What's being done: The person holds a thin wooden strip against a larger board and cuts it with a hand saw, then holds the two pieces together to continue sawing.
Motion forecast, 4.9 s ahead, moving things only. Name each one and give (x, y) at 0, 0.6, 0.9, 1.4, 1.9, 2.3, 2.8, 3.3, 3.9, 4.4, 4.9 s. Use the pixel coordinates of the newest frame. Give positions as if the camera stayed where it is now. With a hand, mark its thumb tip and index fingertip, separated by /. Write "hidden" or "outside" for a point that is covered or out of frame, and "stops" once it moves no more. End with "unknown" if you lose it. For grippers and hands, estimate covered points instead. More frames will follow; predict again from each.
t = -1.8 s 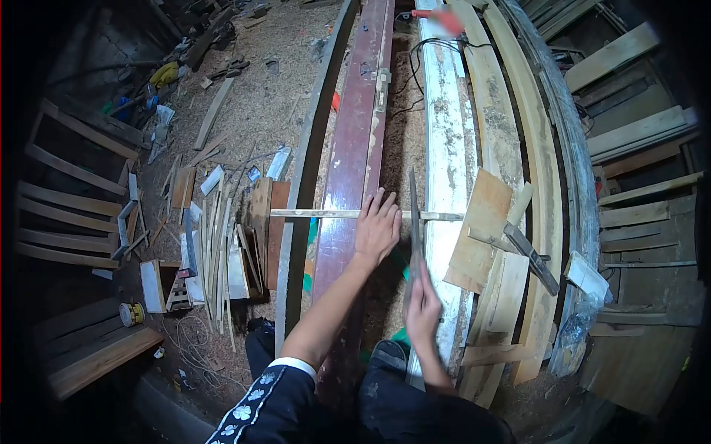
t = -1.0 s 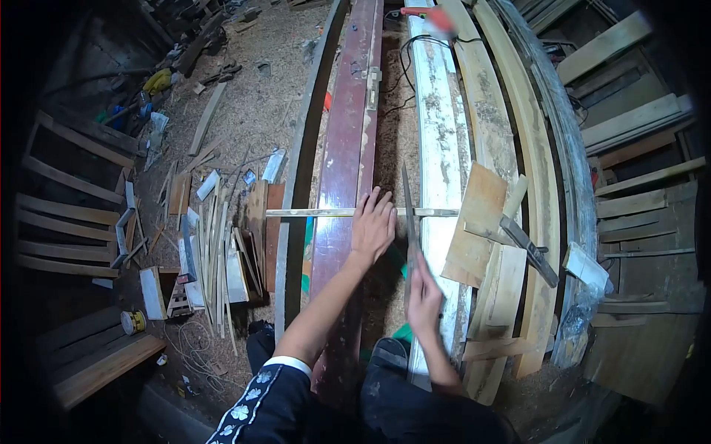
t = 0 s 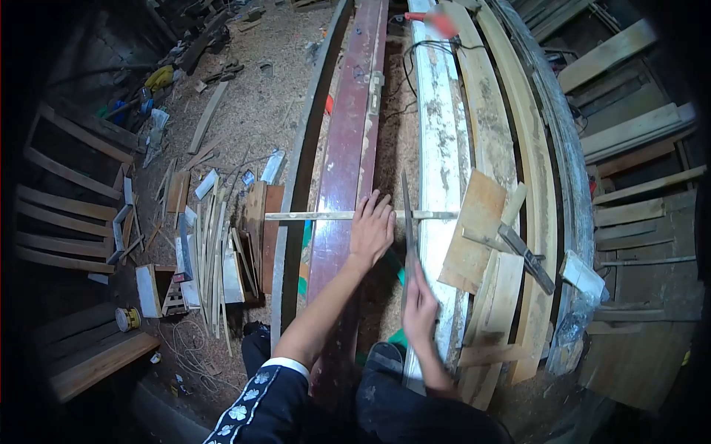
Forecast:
right hand: (413, 281)/(417, 263) (417, 277)/(419, 259) (416, 280)/(418, 261) (412, 268)/(416, 250) (411, 286)/(414, 266) (412, 274)/(416, 256) (415, 256)/(418, 241) (413, 285)/(418, 266) (411, 287)/(417, 267) (414, 256)/(417, 240) (416, 294)/(420, 273)

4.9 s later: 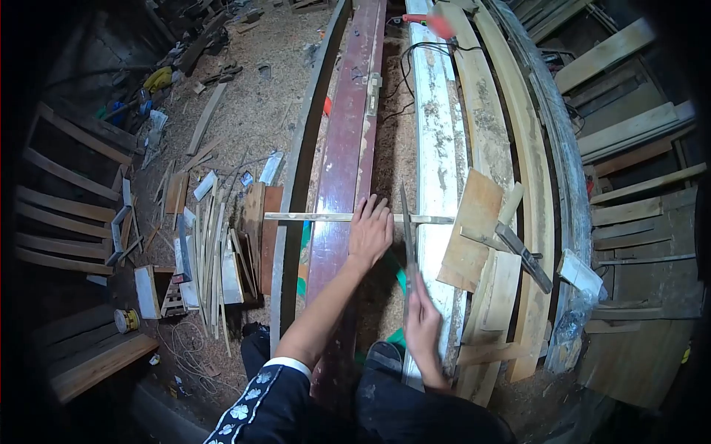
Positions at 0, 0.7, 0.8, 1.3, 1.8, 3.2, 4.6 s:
hand saw: (409, 246) (409, 243) (408, 234) (407, 227) (411, 233) (409, 228) (413, 252)
left hand: (389, 214)/(385, 207) (391, 217)/(386, 211) (392, 218)/(387, 211) (391, 216)/(386, 209) (392, 224)/(388, 218) stops
right hand: (415, 292)/(418, 272) (413, 284)/(416, 263) (414, 272)/(416, 253) (411, 260)/(416, 243) (408, 269)/(411, 254) (413, 269)/(417, 251) (417, 300)/(420, 279)

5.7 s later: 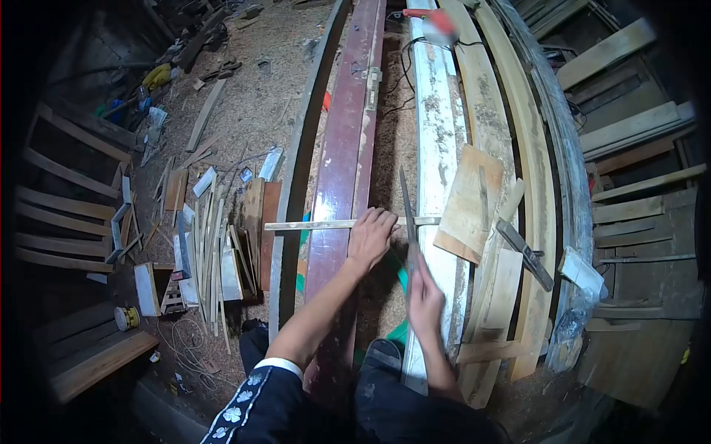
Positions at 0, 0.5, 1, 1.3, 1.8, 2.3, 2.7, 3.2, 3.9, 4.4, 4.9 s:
hand saw: (412, 231) (413, 233) (414, 248) (418, 248) (416, 223) (413, 227) (413, 239) (412, 227) (412, 228) (425, 242) (416, 244)
right hand: (417, 274)/(421, 255) (418, 275)/(422, 256) (419, 296)/(421, 275) (421, 299)/(430, 275) (420, 265)/(426, 243) (418, 272)/(422, 250) (417, 284)/(420, 264) (418, 268)/(424, 248) (419, 271)/(427, 250) (427, 294)/(430, 274) (418, 295)/(419, 278)

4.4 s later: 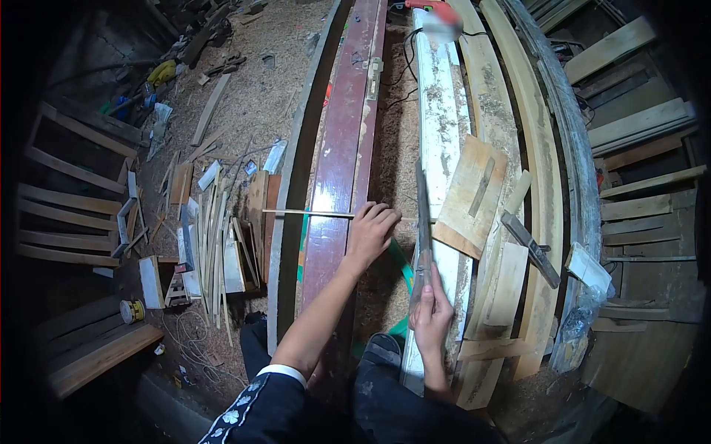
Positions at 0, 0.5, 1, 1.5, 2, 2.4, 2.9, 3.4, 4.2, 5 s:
hand saw: (424, 233) (416, 236) (409, 234) (410, 233) (409, 240) (410, 234) (410, 236) (410, 225) (414, 233) (406, 229)
right hand: (426, 288)/(429, 267) (417, 288)/(419, 271) (411, 288)/(415, 267) (410, 286)/(416, 267) (409, 288)/(414, 268) (413, 283)/(418, 263) (411, 285)/(418, 265) (415, 278)/(419, 258) (420, 282)/(422, 264) (404, 281)/(413, 260)

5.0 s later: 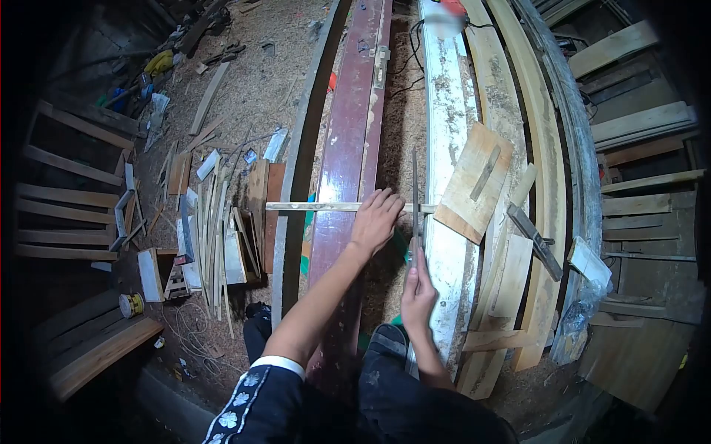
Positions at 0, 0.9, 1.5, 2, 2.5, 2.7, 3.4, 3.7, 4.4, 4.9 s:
hand saw: (416, 220) (418, 214) (424, 230) (424, 221) (422, 220) (424, 234) (424, 229) (423, 228) (424, 232) (419, 213)
left hand: (401, 214)/(400, 202) (401, 207)/(401, 198) (402, 204)/(401, 195) (393, 205)/(399, 192) (396, 201)/(399, 188) (393, 200)/(398, 188) (390, 204)/(397, 193) (392, 205)/(396, 195) stops
right hand: (413, 272)/(422, 251) (424, 260)/(430, 240) (430, 278)/(435, 257) (434, 267)/(437, 247) (427, 269)/(430, 250) (431, 283)/(437, 261) (433, 274)/(434, 252) (430, 279)/(433, 259) (431, 275)/(433, 255) (431, 260)/(431, 240)

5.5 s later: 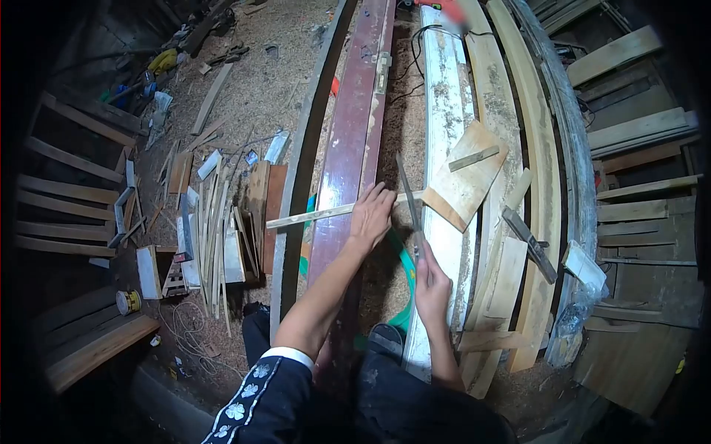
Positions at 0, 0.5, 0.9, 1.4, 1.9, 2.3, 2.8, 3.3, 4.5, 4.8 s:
thin wooden strip: (352, 208) (353, 208) (354, 207) (348, 206) (312, 198) (363, 243) (363, 264) (373, 252) (374, 243) (374, 244)
hand saw: (416, 220) (419, 241) (438, 231) (454, 227) (453, 225) stops
left hand: (393, 204)/(393, 196) (393, 208)/(392, 198) (389, 211)/(395, 196) (383, 213)/(394, 197) (298, 214)/(306, 194) (353, 255)/(369, 234) (371, 272)/(385, 252) (385, 258)/(393, 243) (391, 246)/(389, 239) (394, 249)/(388, 243)
right hand: (424, 264)/(424, 244) (427, 288)/(429, 267) (445, 283)/(456, 258) (435, 283)/(451, 260) (439, 285)/(454, 262) (453, 272)/(458, 242) (416, 279)/(418, 249) (423, 263)/(433, 246) (424, 251)/(433, 243) (428, 254)/(435, 245)

